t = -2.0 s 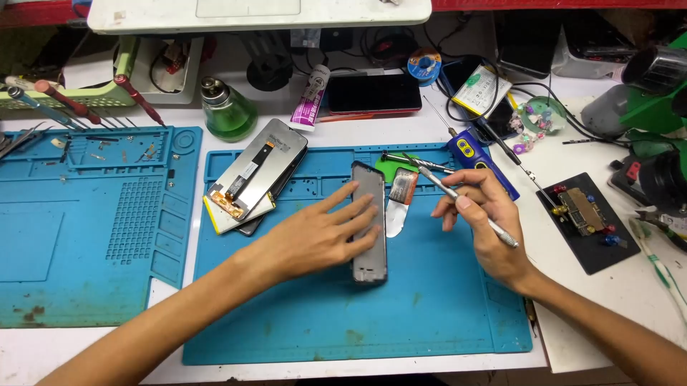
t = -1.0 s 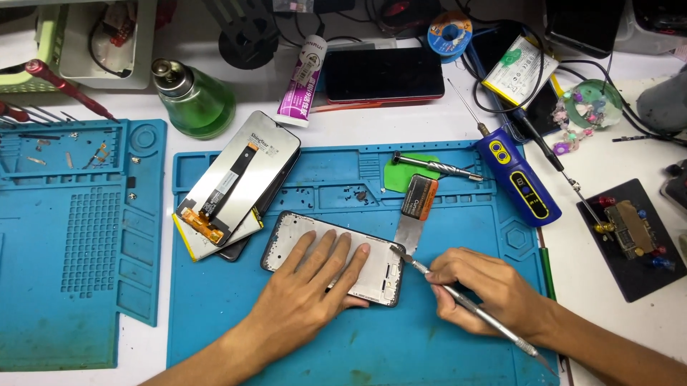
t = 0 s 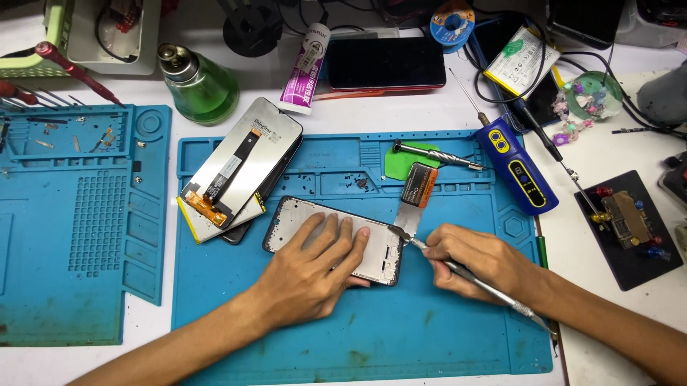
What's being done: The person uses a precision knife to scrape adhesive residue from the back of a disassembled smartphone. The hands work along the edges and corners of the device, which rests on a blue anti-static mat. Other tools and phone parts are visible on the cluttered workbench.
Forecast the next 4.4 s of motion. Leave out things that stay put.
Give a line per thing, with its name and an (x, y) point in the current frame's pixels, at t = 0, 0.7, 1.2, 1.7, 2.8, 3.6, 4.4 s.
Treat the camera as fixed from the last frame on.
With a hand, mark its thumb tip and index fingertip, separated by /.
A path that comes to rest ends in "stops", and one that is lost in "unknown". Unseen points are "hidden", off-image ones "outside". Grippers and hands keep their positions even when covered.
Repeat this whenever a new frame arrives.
silver precision knife: (472, 280) (476, 272) (471, 272) (472, 272) (454, 274) (472, 280) (459, 283)
left hand: (367, 277)/(367, 231) (370, 279)/(363, 229) (368, 278)/(363, 231) (366, 279)/(362, 232) (369, 284)/(368, 235) (375, 288)/(370, 239) (378, 296)/(375, 242)
right hand: (430, 269)/(432, 260) (434, 259)/(437, 256) (428, 256)/(423, 253) (431, 259)/(429, 254) (414, 259)/(415, 255) (430, 256)/(430, 263) (418, 260)/(421, 265)

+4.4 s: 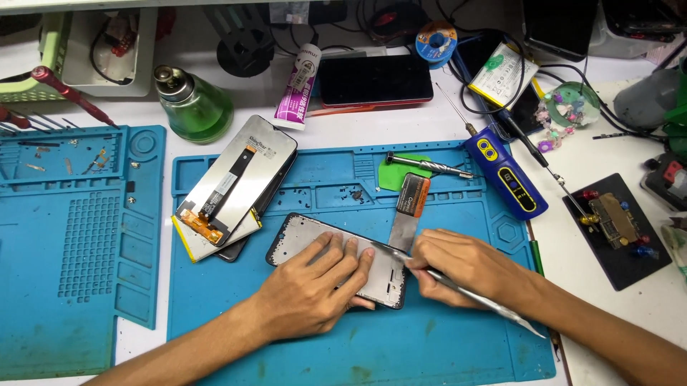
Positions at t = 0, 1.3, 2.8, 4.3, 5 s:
silver precision knife: (458, 288) (485, 290) (472, 255) (478, 274) (454, 267)
flat metal pry tool with black and orange handle: (409, 211) (409, 211) (432, 239) (477, 168) (477, 168)
right hand: (416, 267)/(419, 272) (430, 281)/(428, 267) (449, 257)/(457, 246) (423, 269)/(427, 261) (408, 266)/(407, 254)

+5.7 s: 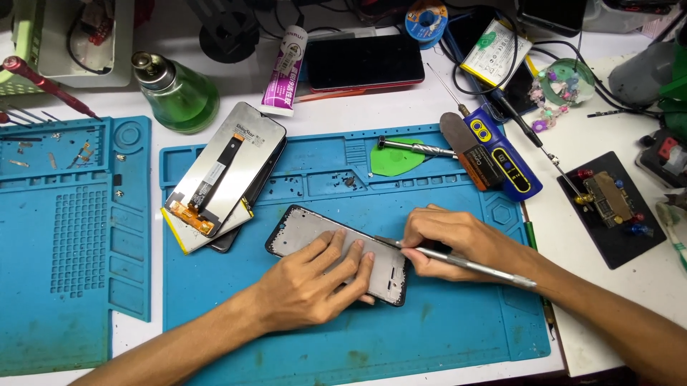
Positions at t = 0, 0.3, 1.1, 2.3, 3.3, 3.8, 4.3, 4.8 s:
silver precision knife: (458, 262) (449, 265) (470, 269) (482, 285) (482, 283) (486, 282) (464, 280) (466, 278)
left hand: (378, 303)/(372, 261) (383, 302)/(376, 264) (383, 302)/(374, 263) (358, 285)/(356, 253) (363, 290)/(359, 255) stops
right hand: (403, 258)/(410, 252) (396, 260)/(401, 252) (413, 264)/(421, 260) (421, 269)/(423, 264) (422, 263)/(427, 265) (427, 260)/(432, 267) (410, 265)/(412, 262) (410, 263)/(413, 259)

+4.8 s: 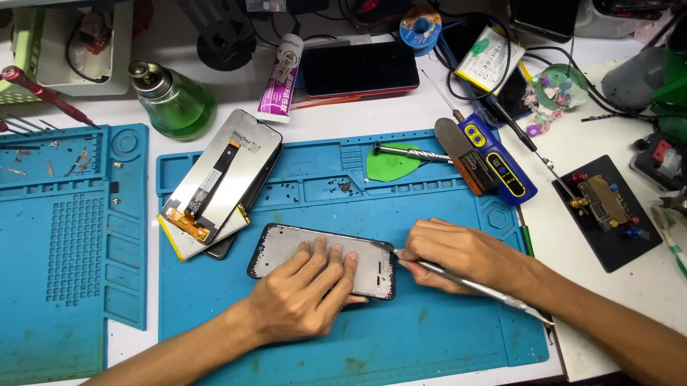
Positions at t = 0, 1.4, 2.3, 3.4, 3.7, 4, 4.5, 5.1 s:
black and silver phone frame: (322, 261) (341, 275) (360, 281) (362, 280) (362, 280) (362, 280) (351, 275) (351, 276)
silver precision knife: (462, 282) (476, 292) (463, 301) (467, 304) (463, 296) (443, 265) (455, 278) (453, 285)
left hand: (363, 296)/(354, 258) (381, 314)/(377, 278) (355, 281)/(361, 266) (358, 279)/(362, 269) (359, 280)/(361, 267) (360, 279)/(362, 267) (353, 269)/(356, 260) (350, 270)/(355, 260)
right hand: (406, 267)/(409, 263) (416, 274)/(425, 277) (408, 278)/(419, 283) (405, 278)/(421, 286) (408, 273)/(421, 281) (399, 264)/(390, 247) (404, 273)/(405, 262) (404, 272)/(409, 272)

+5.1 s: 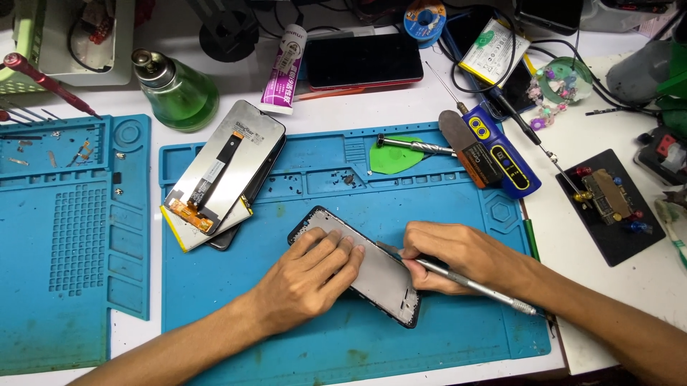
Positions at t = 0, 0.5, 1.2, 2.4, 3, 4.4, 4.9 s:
black and silver phone frame: (355, 267) (368, 278) (370, 280) (369, 279) (370, 263) stops
silver precision knife: (457, 278) (437, 274) (462, 285) (467, 293) (472, 292) (470, 282) (449, 272)
left hand: (354, 261)/(360, 252) (365, 273)/(372, 263) (364, 271)/(373, 262) (364, 272)/(373, 263) (352, 258)/(366, 247) (356, 262)/(368, 248) (355, 263)/(370, 248)
right hand: (408, 265)/(413, 264) (391, 263)/(399, 260) (414, 271)/(419, 273) (410, 271)/(423, 278) (419, 271)/(419, 268) (424, 250)/(418, 263) (398, 254)/(400, 256)

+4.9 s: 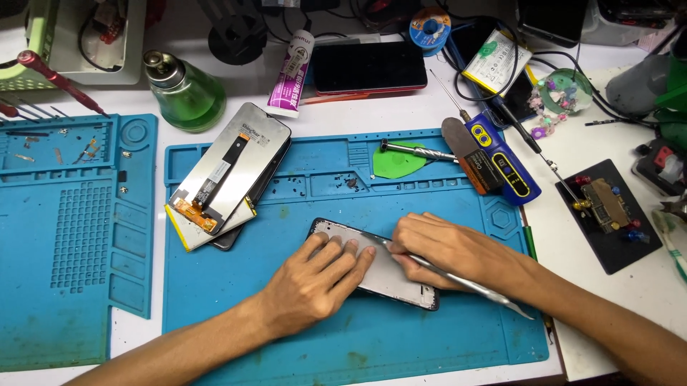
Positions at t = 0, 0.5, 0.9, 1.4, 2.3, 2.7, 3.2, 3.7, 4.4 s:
black and silver phone frame: (371, 264) (365, 266) (364, 266) (364, 266) (363, 266) (373, 281) (379, 295) (383, 298) (391, 296)
silver precision knife: (450, 276) (474, 275) (476, 279) (476, 279) (478, 284) (456, 282) (449, 289) (450, 288) (438, 280)
left hand: (357, 266)/(372, 251) (359, 257)/(363, 253) (356, 258)/(363, 252) (355, 259)/(364, 251) (355, 260)/(364, 252) (365, 275)/(374, 265) (371, 283)/(383, 278) (371, 287)/(382, 279) (374, 283)/(378, 276)
right hand: (399, 257)/(401, 259) (420, 266)/(414, 255) (419, 272)/(417, 261) (422, 272)/(422, 265) (419, 273)/(421, 268) (405, 273)/(410, 267) (398, 267)/(408, 267) (398, 264)/(409, 265) (387, 261)/(390, 253)

